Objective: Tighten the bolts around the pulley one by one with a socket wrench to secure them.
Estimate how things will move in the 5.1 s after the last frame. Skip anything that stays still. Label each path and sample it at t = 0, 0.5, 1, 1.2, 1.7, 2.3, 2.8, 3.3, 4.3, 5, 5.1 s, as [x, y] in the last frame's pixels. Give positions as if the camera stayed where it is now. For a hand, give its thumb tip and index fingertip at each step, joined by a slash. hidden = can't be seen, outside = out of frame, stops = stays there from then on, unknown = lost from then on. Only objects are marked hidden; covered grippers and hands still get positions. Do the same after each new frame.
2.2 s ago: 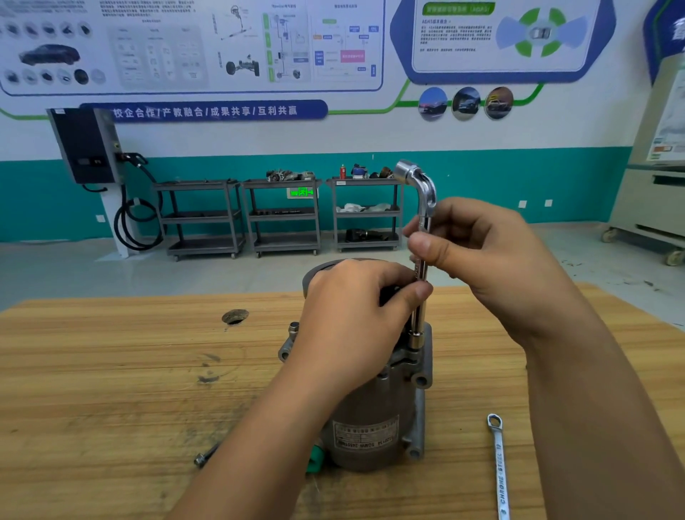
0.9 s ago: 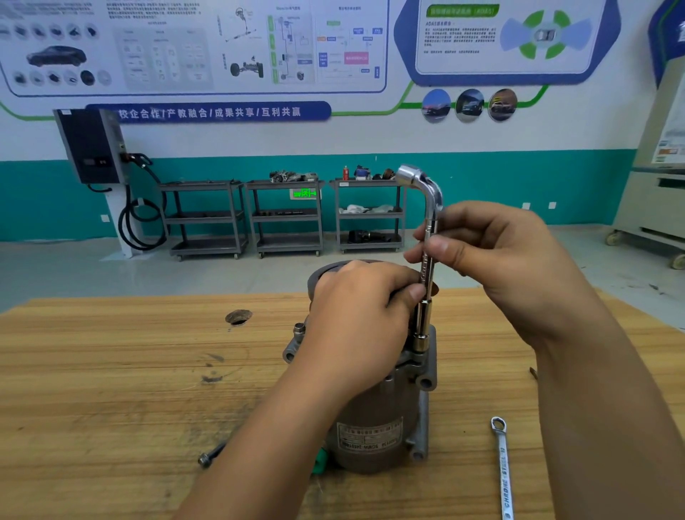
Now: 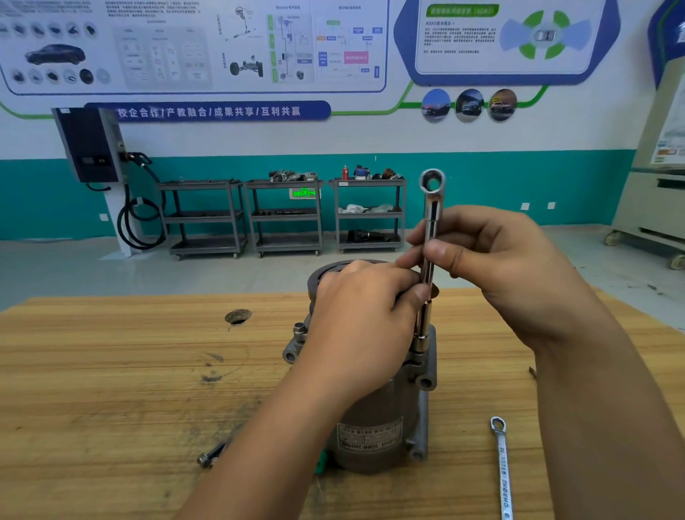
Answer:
L-shaped chrome socket wrench: [428, 257] [429, 256] [430, 258] [426, 259] [430, 257] [427, 260] [424, 259] [421, 258] [424, 204] [419, 199] [405, 259]
metal compressor with pulley: [370, 384] [370, 385] [371, 384] [373, 388] [373, 385] [374, 387] [374, 387] [372, 386] [371, 385] [382, 383] [393, 385]
left hand: [430, 275]/[437, 301] [438, 275]/[431, 301] [429, 271]/[437, 287] [446, 277]/[420, 309] [431, 275]/[435, 287] [446, 274]/[423, 304] [439, 271]/[428, 303] [446, 278]/[428, 298] [412, 291]/[402, 313] [430, 301]/[422, 316] [432, 333]/[398, 275]
right hand: [417, 248]/[406, 240] [403, 239]/[403, 236] [417, 247]/[424, 234] [400, 249]/[418, 244] [424, 244]/[400, 236] [396, 252]/[413, 244] [416, 230]/[405, 236] [432, 192]/[399, 181] [395, 165]/[425, 233] [397, 166]/[405, 241] [395, 166]/[399, 241]

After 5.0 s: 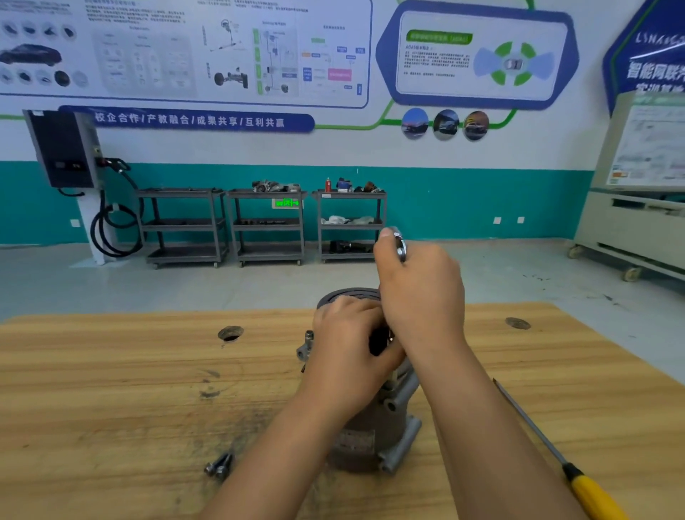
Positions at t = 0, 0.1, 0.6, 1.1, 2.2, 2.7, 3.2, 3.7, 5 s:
L-shaped chrome socket wrench: [400, 252] [389, 299] [367, 314] [474, 322] [459, 427] [463, 428] [475, 428] [455, 415] [474, 274]
metal compressor with pulley: [369, 397] [378, 398] [379, 391] [380, 385] [380, 385] [380, 385] [389, 391] stops
dark steel bolt: [225, 467] [225, 467] [225, 467] hidden [232, 467] [368, 394] [414, 359] [424, 368] [424, 371]
left hand: [408, 331]/[402, 343] [409, 357]/[383, 307] unknown
right hand: [383, 225]/[389, 285] [382, 224]/[384, 284] [364, 227]/[336, 292] [501, 227]/[446, 288] [440, 381]/[441, 444] [445, 389]/[447, 442] [458, 392]/[459, 443] [431, 403]/[434, 426] [472, 261]/[461, 262]

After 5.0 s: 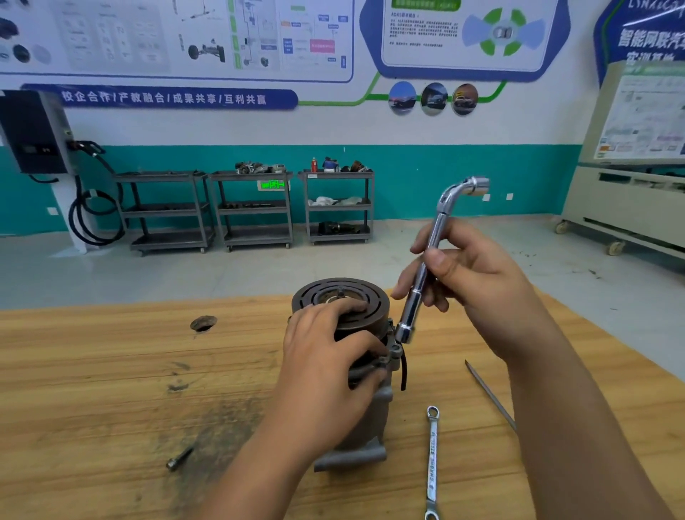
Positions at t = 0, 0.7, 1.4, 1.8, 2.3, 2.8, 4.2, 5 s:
L-shaped chrome socket wrench: [425, 263] [396, 277] [392, 280] [391, 283] stops
left hand: [385, 373]/[384, 353] [394, 362]/[376, 305] [393, 355]/[380, 314] [368, 238]/[389, 258] [390, 260]/[400, 243] [386, 268]/[397, 256] [403, 276]/[399, 271] [385, 267]/[403, 272]
right hand: [423, 248]/[412, 250] [389, 271]/[380, 268] [386, 268]/[375, 266] [379, 269]/[366, 263] [376, 271]/[367, 257] [376, 292]/[378, 277] [385, 302]/[375, 287] [393, 296]/[371, 279]

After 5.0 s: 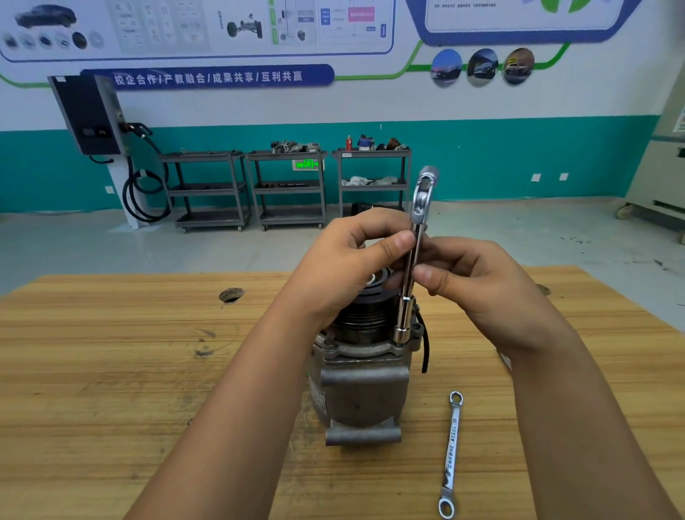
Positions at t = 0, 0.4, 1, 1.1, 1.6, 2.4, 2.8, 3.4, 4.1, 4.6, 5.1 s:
left hand: [405, 238]/[425, 242] [429, 251]/[429, 241] [435, 245]/[422, 253] [423, 244]/[425, 251] [437, 250]/[427, 234] [421, 234]/[432, 236] [409, 237]/[419, 239] [433, 246]/[416, 239] [430, 239]/[421, 233] [408, 229]/[428, 244] [431, 241]/[424, 241]
right hand: [412, 269]/[388, 249] [401, 279]/[392, 258] [408, 280]/[388, 257] [410, 279]/[390, 261] [389, 279]/[390, 262] [403, 275]/[391, 252] [395, 270]/[386, 257] [385, 277]/[391, 259] [389, 279]/[387, 261] [401, 269]/[383, 257] [385, 282]/[394, 264]

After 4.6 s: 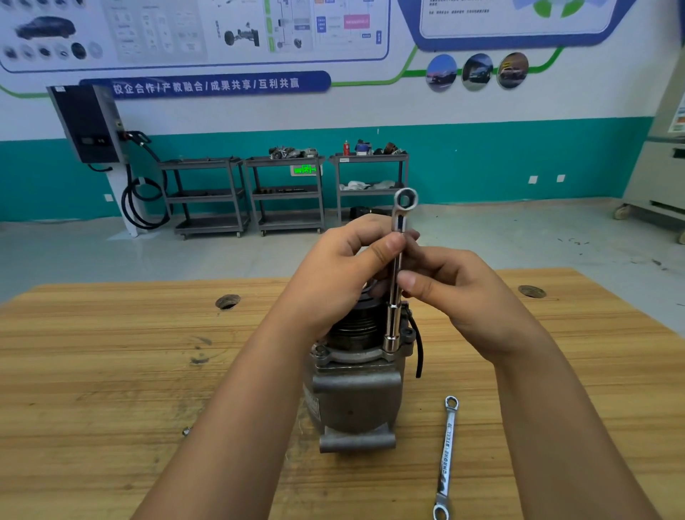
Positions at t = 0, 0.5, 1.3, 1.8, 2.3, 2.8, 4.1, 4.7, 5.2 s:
L-shaped chrome socket wrench: [397, 273] [397, 274] [394, 275] [397, 274] [394, 274] [394, 276] [292, 261] [313, 255] [349, 264]
metal compressor with pulley: [355, 359] [355, 359] [355, 359] [355, 359] [355, 359] [355, 359] [348, 343] stops
dark steel bolt: [187, 431] [187, 431] [187, 431] [187, 431] [187, 431] [187, 431] [187, 431] [187, 431] [218, 411]
left hand: [397, 235]/[416, 250] [419, 246]/[414, 247] [411, 250]/[413, 241] [395, 237]/[417, 250] [401, 238]/[411, 246] [422, 224]/[399, 211] [287, 212]/[313, 208] [312, 193]/[326, 176] [227, 391]/[211, 381]
right hand: [391, 275]/[372, 263] [375, 288]/[383, 271] [376, 287]/[377, 270] [391, 283]/[375, 262] [389, 284]/[376, 278] [382, 288]/[374, 276] [352, 294]/[338, 283] [307, 313]/[294, 281] [339, 281]/[329, 289]

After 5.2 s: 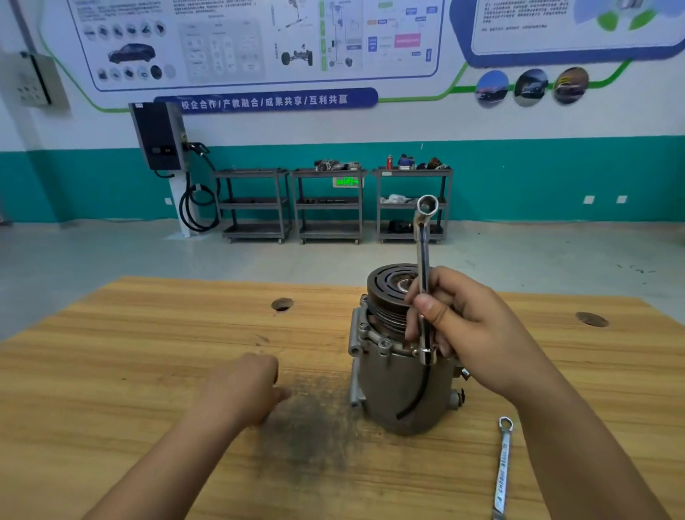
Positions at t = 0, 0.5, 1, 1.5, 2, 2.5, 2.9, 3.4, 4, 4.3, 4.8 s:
L-shaped chrome socket wrench: [425, 279] [431, 280] [442, 278] [442, 256] [402, 251] [404, 260] [404, 263] [387, 267] [393, 268] stops
dark steel bolt: [291, 401] [315, 388] [376, 325] [379, 323] [375, 325] [379, 332] [379, 333] hidden hidden hidden hidden
left hand: [291, 386]/[276, 375] [318, 385]/[322, 385] [378, 331]/[394, 320] [383, 331]/[396, 316] [386, 338]/[396, 308] [394, 347]/[384, 316] [396, 346]/[384, 320] [391, 353]/[389, 312] [401, 322]/[387, 315] [394, 320]/[386, 316] [401, 325]/[385, 318]
right hand: [413, 294]/[405, 301] [419, 292]/[413, 297] [431, 288]/[422, 290] [430, 263]/[414, 261] [393, 255]/[383, 241] [402, 257]/[390, 244] [405, 260]/[393, 246] [382, 273]/[368, 263] [367, 279]/[382, 273] [390, 275]/[374, 266] [369, 272]/[386, 273]

